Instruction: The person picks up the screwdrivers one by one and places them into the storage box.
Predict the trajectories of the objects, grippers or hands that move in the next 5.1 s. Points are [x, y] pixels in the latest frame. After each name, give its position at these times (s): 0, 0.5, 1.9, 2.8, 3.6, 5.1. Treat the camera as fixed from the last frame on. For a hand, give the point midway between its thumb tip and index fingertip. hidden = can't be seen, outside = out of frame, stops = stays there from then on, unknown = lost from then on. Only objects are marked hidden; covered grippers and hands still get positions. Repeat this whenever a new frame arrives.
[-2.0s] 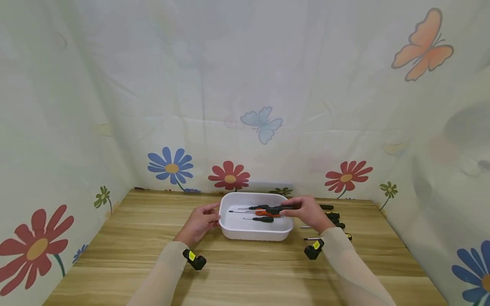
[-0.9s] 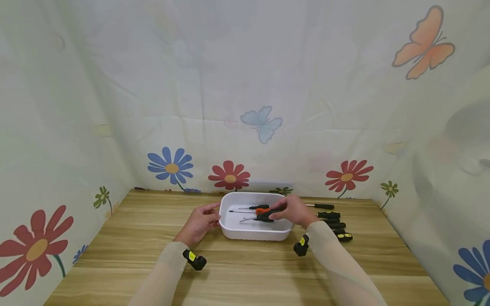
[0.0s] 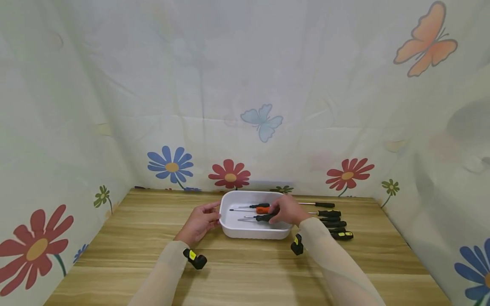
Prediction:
right hand: [265, 217] [264, 220] [263, 220] [265, 217] [275, 209] [312, 207]

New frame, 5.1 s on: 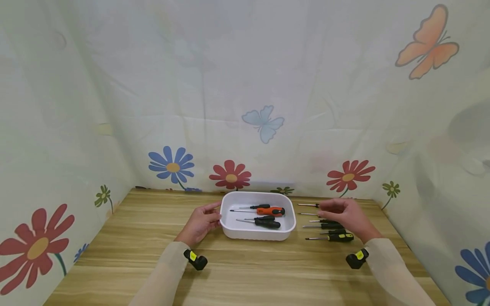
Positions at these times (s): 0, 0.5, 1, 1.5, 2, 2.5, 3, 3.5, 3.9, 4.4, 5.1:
right hand: [312, 208] [323, 214] [335, 222] [339, 225] [337, 229] [334, 232] [333, 235] stops

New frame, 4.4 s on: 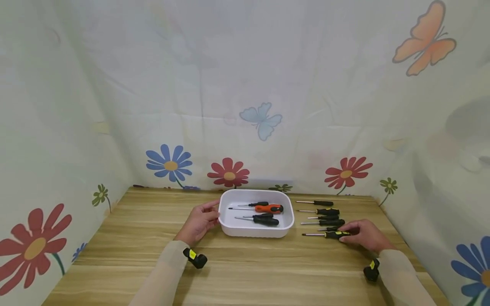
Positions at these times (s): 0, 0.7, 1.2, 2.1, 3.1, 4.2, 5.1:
black and yellow screwdriver: [328, 235] [329, 236] [331, 229] [323, 213] [303, 205] [278, 210] [266, 216]
right hand: [331, 234] [332, 233] [334, 228] [328, 211] [309, 205] [285, 209] [272, 213]

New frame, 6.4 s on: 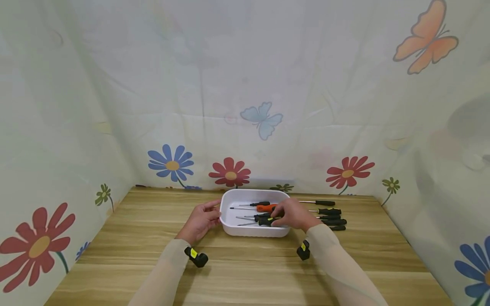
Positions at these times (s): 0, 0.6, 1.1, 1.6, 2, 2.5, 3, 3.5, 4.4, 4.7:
right hand: [266, 221] [267, 223] [268, 223] [267, 224] [267, 224] [269, 218] [279, 213] [295, 214] [321, 221] [326, 222]

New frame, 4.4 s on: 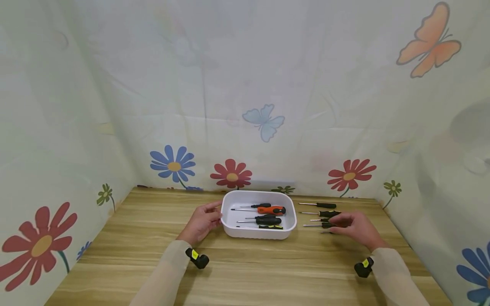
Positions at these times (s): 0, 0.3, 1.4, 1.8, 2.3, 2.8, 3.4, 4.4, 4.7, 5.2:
small black screwdriver: [332, 232] [332, 232] [333, 232] [334, 232] [333, 232] [333, 231] [332, 230] [332, 231] [331, 230] [324, 221]
right hand: [322, 223] [327, 225] [331, 226] [331, 227] [331, 227] [331, 228] [330, 230] [330, 232] [329, 232] [322, 222]

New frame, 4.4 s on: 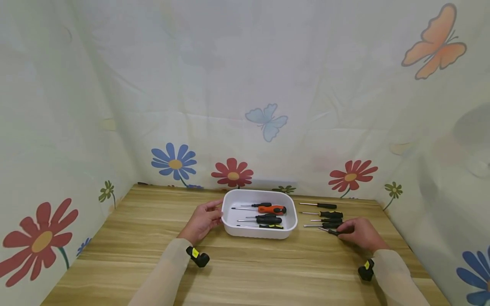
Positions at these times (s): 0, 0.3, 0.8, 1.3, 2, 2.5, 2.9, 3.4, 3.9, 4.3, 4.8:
small black screwdriver: [332, 232] [332, 231] [325, 222] [313, 215] [293, 211] [279, 210] [274, 210] [269, 213] [266, 215] stops
right hand: [330, 232] [329, 232] [322, 223] [310, 215] [293, 211] [280, 209] [276, 210] [271, 211] [267, 213] stops

